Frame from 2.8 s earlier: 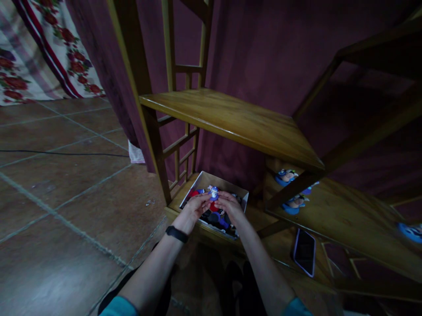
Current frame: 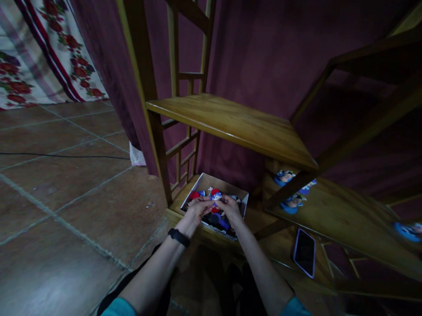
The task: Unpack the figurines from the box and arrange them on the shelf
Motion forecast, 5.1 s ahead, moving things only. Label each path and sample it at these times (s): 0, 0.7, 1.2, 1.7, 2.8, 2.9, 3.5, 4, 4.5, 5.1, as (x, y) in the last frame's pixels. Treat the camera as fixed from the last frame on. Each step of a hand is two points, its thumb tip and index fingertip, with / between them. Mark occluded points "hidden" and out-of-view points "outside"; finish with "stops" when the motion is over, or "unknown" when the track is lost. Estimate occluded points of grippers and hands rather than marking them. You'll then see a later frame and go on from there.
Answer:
white duck figurine on purple base: (216, 199) (218, 206) (232, 237) (241, 313) outside outside outside outside outside outside
left hand: (215, 201)/(211, 199) (218, 209)/(215, 204) (232, 249)/(229, 237) outside outside outside outside outside outside outside
right hand: (216, 201)/(216, 198) (219, 209)/(218, 205) (236, 249)/(235, 237) outside/(249, 308) outside outside outside outside outside outside

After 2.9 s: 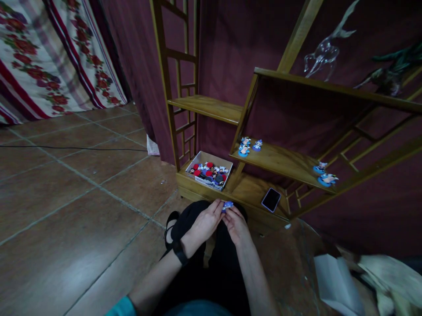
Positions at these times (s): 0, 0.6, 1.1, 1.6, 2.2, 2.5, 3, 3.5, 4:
left hand: (223, 215)/(226, 204) (232, 214)/(236, 205) (230, 212)/(236, 203) (229, 214)/(232, 207) (222, 210)/(222, 203) (222, 209)/(222, 202) (224, 213)/(225, 201) (224, 211)/(226, 204) (223, 207)/(224, 204)
right hand: (227, 210)/(228, 205) (236, 210)/(237, 206) (234, 210)/(235, 203) (232, 211)/(233, 206) (222, 226)/(219, 222) (233, 211)/(232, 206) (229, 209)/(228, 205) (228, 208)/(228, 208) (226, 208)/(226, 205)

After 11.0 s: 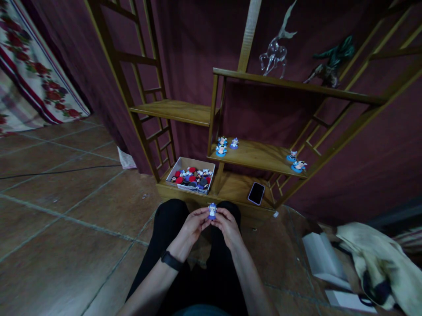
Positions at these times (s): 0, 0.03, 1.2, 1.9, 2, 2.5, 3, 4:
white duck figurine on purple base: (212, 212) (212, 212) (214, 207) (218, 196) (218, 194) (234, 164) (236, 149) (235, 153)
left hand: (210, 213)/(211, 209) (210, 213)/(211, 209) (212, 209)/(212, 205) (215, 198)/(215, 195) (215, 196)/(215, 193) (207, 194)/(207, 190) (199, 199)/(199, 195) (196, 195)/(196, 191)
right hand: (216, 213)/(215, 212) (216, 214)/(215, 212) (218, 209)/(217, 207) (217, 198)/(216, 196) (217, 196)/(217, 194) (232, 166)/(234, 162) (235, 150)/(236, 148) (236, 155)/(235, 152)

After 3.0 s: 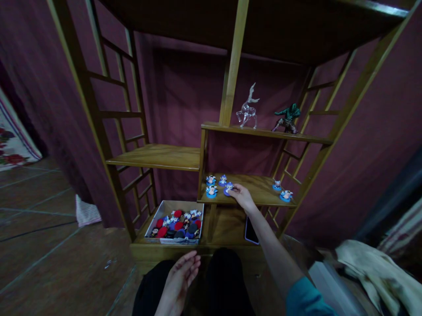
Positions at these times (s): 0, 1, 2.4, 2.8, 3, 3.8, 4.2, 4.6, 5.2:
red round base: (177, 213) (177, 213) (177, 213) (177, 213) (177, 213) (175, 213) (175, 212) (176, 211) (181, 224)
left hand: (195, 261)/(194, 253) (189, 255)/(189, 248) (157, 216)/(157, 213) (150, 216)/(151, 213) (151, 215)/(152, 212) (173, 211)/(173, 208) (176, 214)/(176, 210) (178, 211)/(176, 204) (182, 223)/(180, 217)
right hand: (228, 191)/(228, 188) (228, 194)/(227, 191) (185, 226)/(180, 227) (172, 224)/(172, 218) (173, 224)/(173, 217) (189, 217)/(189, 214) (186, 213)/(188, 211) (189, 211)/(191, 208) (188, 214)/(190, 211)

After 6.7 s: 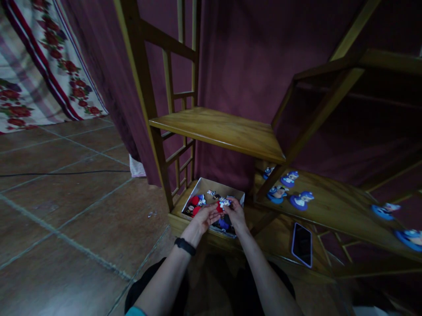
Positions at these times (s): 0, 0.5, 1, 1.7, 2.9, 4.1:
purple round base: (224, 225) (224, 225) (224, 225) (224, 225) (224, 225) (219, 204)
left hand: (218, 205)/(218, 207) (217, 202)/(220, 208) (216, 202)/(220, 208) (218, 205)/(218, 206) (219, 219)/(218, 213) (218, 205)/(217, 203)

